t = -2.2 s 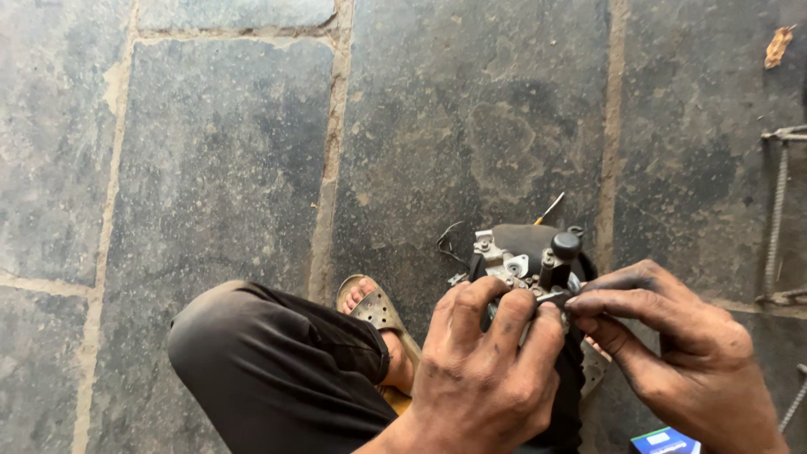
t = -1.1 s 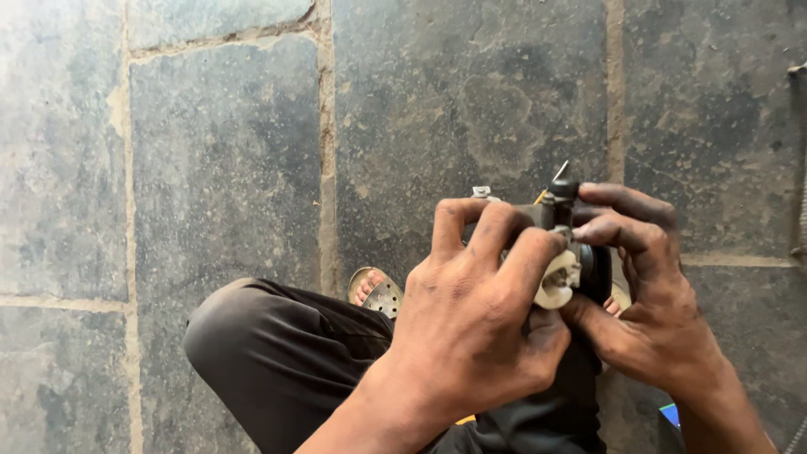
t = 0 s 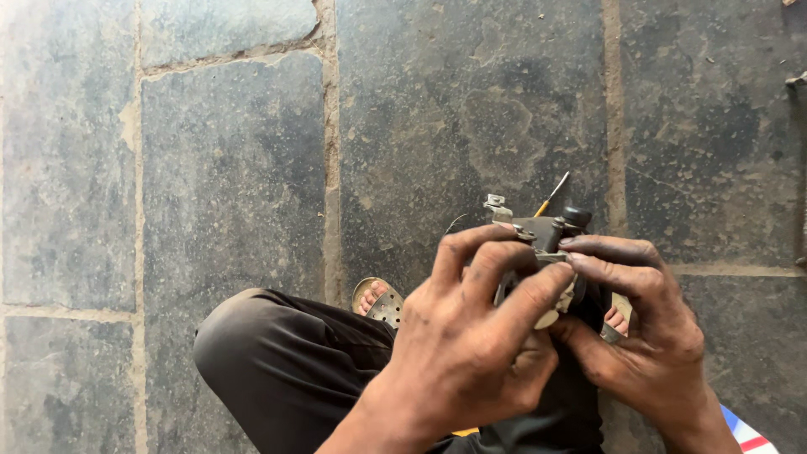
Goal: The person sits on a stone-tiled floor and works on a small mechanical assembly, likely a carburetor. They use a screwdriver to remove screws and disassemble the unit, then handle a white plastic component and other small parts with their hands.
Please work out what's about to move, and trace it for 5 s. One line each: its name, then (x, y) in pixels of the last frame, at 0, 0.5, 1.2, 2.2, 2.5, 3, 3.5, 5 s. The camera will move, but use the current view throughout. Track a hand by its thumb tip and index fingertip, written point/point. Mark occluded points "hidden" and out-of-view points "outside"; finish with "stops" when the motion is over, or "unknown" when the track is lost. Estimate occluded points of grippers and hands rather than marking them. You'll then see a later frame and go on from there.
metal carburetor with white plastic float: (542, 265) (541, 268) (535, 277) (550, 290) (541, 281) (524, 249) (522, 259) (607, 347)
left hand: (531, 333)/(567, 266) (549, 332)/(570, 283) (547, 354)/(584, 332) (573, 367)/(600, 359) (545, 342)/(573, 318) (510, 287)/(494, 228) (482, 303)/(482, 235) (573, 423)/(598, 380)
right hand: (550, 315)/(579, 265) (550, 310)/(585, 275) (545, 327)/(586, 288) (553, 350)/(602, 315) (549, 323)/(591, 293) (513, 307)/(553, 246) (514, 321)/(554, 263) (619, 396)/(672, 371)

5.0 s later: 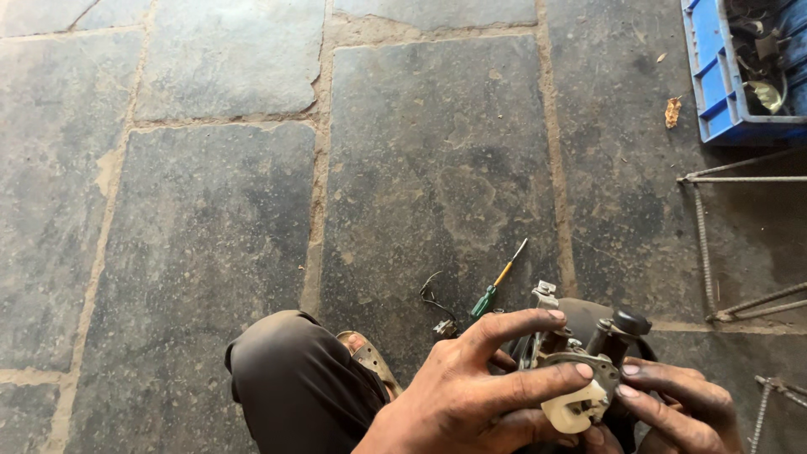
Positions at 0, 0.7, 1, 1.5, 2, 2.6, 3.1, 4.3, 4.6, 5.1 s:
metal carburetor with white plastic float: (576, 368) (564, 361) (563, 360) (557, 356) (557, 357) (556, 356) (554, 353) (552, 341) (556, 345) (558, 345)
left hand: (558, 429)/(577, 382) (557, 419)/(560, 360) (552, 420)/(556, 362) (543, 413)/(551, 355) (552, 422)/(556, 359) (552, 424)/(556, 361) (549, 404)/(551, 347) (542, 386)/(541, 313) (548, 395)/(552, 322) (552, 393)/(563, 338)
right hand: (586, 419)/(624, 390) (570, 407)/(603, 382) (567, 408)/(599, 384) (561, 405)/(591, 382) (568, 406)/(646, 393) (568, 410)/(646, 374) (552, 399)/(587, 376) (543, 382)/(574, 364) (544, 393)/(588, 368) (547, 395)/(587, 372)

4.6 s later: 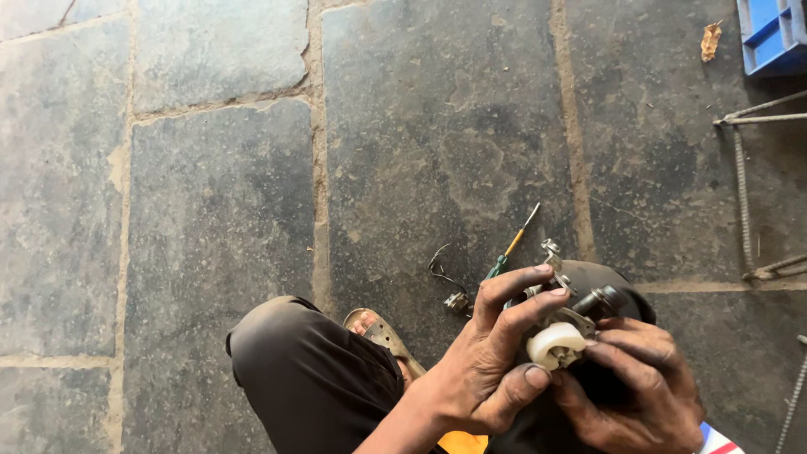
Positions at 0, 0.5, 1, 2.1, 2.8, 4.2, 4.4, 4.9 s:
metal carburetor with white plastic float: (557, 323) (559, 322) (558, 323) (613, 358) (651, 406) (597, 390) (590, 378) (591, 372)
left hand: (544, 379)/(550, 299) (548, 376)/(562, 317) (529, 346)/(528, 281) (601, 416)/(597, 348) (607, 432)/(619, 407) (588, 442)/(591, 392) (573, 439)/(600, 383) (588, 442)/(586, 350)
right hand: (548, 370)/(593, 345) (551, 373)/(592, 349) (550, 371)/(600, 343) (654, 398)/(673, 390) (696, 436)/(709, 429) (626, 432)/(640, 426) (617, 426)/(647, 408) (638, 410)/(637, 380)

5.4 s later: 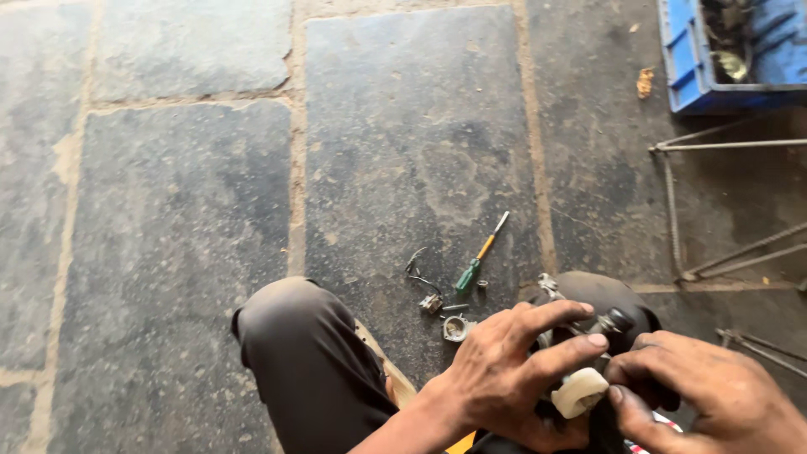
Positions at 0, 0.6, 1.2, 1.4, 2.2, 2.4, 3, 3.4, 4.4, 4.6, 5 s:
metal carburetor with white plastic float: (580, 356) (585, 356) (569, 333) (551, 314) (517, 336) (509, 358) (496, 393) (500, 382) (536, 426) (533, 423) (493, 403)
left hand: (586, 410)/(587, 342) (584, 411)/(608, 364) (573, 384)/(596, 328) (552, 358)/(551, 284) (497, 378)/(491, 307) (478, 386)/(480, 329) (461, 425)/(467, 361) (479, 418)/(487, 356) (500, 395)/(519, 381) (492, 392)/(510, 362) (485, 453)/(496, 366)
right hand: (620, 404)/(619, 371) (633, 412)/(626, 379) (641, 329)/(647, 317) (612, 337)/(626, 313) (516, 376)/(514, 299) (511, 397)/(506, 324) (512, 424)/(501, 361) (509, 414)/(508, 348) (565, 436)/(552, 384) (569, 440)/(555, 392) (513, 421)/(516, 384)

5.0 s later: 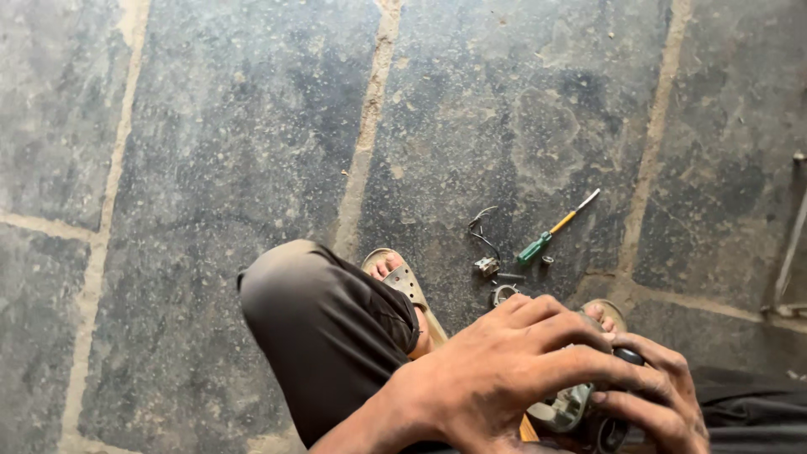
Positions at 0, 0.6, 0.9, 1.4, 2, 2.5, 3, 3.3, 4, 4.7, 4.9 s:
metal carburetor with white plastic float: (580, 404) (585, 415) (594, 414) (625, 401) (646, 416) (684, 414) (682, 408) (687, 413) (681, 415) (680, 416) (652, 403)
left hand: outside/(612, 374) outside/(601, 405) outside/(596, 399) (585, 441)/(603, 395) (639, 434)/(643, 327) (619, 433)/(675, 370) (624, 442)/(654, 384) (617, 449)/(666, 398) (619, 439)/(666, 395) (611, 419)/(655, 365) (605, 410)/(637, 334)
right hand: (586, 423)/(602, 388) (616, 426)/(636, 395) (631, 428)/(653, 404) (636, 412)/(663, 410) (711, 418)/(722, 391) (792, 422)/(749, 373) outside/(760, 373) outside/(736, 379) outside/(703, 395) (767, 410)/(703, 384) (701, 391)/(719, 384)

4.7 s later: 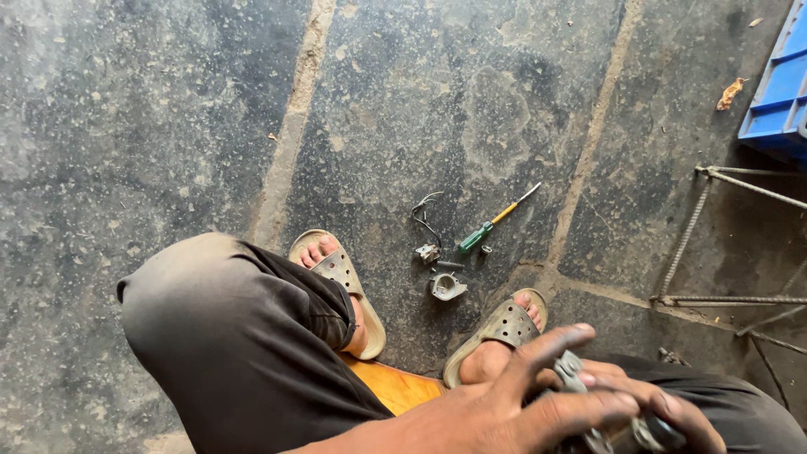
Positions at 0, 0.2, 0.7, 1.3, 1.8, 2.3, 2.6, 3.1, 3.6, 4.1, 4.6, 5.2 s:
metal carburetor with white plastic float: (605, 422) (585, 414) (574, 397) (569, 385) (493, 273) (447, 217) (505, 335) (537, 256) (460, 252) (441, 251) (466, 291) (492, 321)
left hand: outside/(613, 403) outside/(596, 366) (552, 396)/(563, 328) (548, 381)/(558, 320) (462, 254)/(492, 239) (380, 202)/(457, 209) (469, 399)/(466, 241) (505, 288)/(511, 101) (374, 128)/(495, 157) (402, 208)/(442, 162) (434, 224)/(454, 202) (468, 261)/(499, 249)
right hand: (661, 403)/(612, 377) (615, 389)/(628, 381) (541, 384)/(609, 372) (523, 400)/(605, 368) (528, 349)/(554, 247) (539, 326)/(575, 253) (526, 385)/(589, 299) (525, 277)/(583, 208) (467, 275)/(502, 216) (468, 289)/(504, 220) (545, 330)/(537, 294) (568, 357)/(547, 339)

